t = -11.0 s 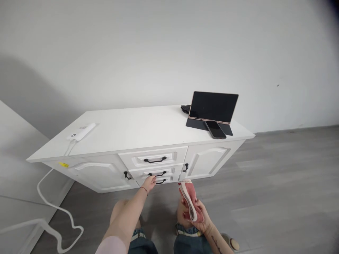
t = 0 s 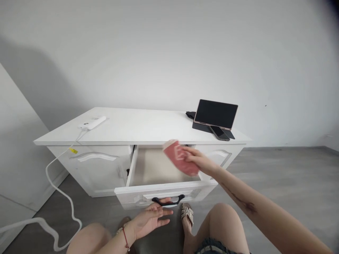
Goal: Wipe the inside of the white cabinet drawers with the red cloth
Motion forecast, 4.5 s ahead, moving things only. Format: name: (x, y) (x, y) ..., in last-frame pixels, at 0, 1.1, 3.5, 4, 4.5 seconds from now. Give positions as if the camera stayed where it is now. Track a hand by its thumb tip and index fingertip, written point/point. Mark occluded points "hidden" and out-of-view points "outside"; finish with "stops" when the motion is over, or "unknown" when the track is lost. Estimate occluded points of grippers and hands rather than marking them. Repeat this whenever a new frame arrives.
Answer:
red cloth with white trim: hidden (142, 184) (168, 171) (169, 161) (169, 153)
left hand: (163, 210)/(161, 210) (169, 199)/(177, 200) (171, 204)/(177, 199) stops

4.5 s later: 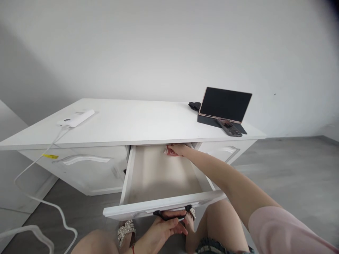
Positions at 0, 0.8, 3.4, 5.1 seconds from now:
red cloth with white trim: (171, 151) (181, 185) hidden (162, 171)
white drawer with black handle: (167, 201) (168, 206) (167, 160) (169, 171)
left hand: (178, 219)/(183, 214) (173, 210)/(184, 213) (163, 162)/(162, 164) (167, 176)/(164, 183)
right hand: (175, 155)/(168, 148) (183, 193)/(177, 192) unknown

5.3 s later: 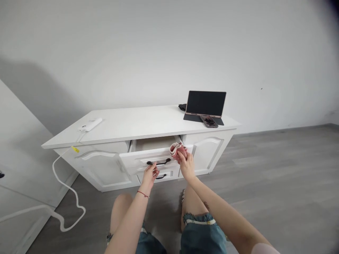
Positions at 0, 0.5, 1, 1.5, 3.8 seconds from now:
red cloth with white trim: (179, 152) (173, 164) (159, 162) (142, 159) hidden
left hand: (157, 161)/(154, 167) (157, 161)/(155, 167) (156, 164)/(153, 167) (134, 188)/(131, 186) (157, 160)/(153, 160)
right hand: (181, 159)/(177, 152) (171, 167)/(178, 161) unknown

